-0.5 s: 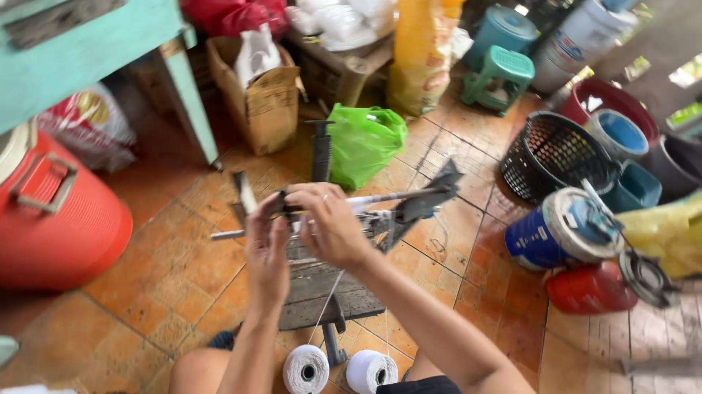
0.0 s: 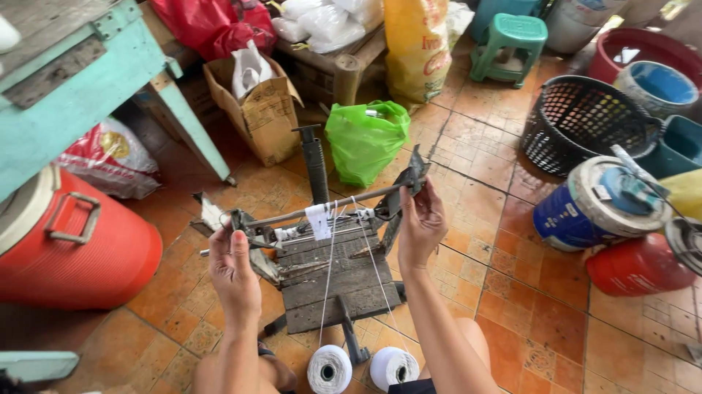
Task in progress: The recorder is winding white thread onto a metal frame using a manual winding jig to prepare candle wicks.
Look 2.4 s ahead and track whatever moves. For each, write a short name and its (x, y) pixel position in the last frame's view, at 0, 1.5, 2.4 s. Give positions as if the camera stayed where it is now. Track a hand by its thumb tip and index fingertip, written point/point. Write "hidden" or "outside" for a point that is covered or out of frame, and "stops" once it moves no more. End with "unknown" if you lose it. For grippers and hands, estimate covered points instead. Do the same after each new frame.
metal winding frame with white thread: (327, 221) (324, 208) (341, 211)
left hand: (240, 238)/(238, 223) (344, 228)/(326, 218) (242, 274)/(250, 263)

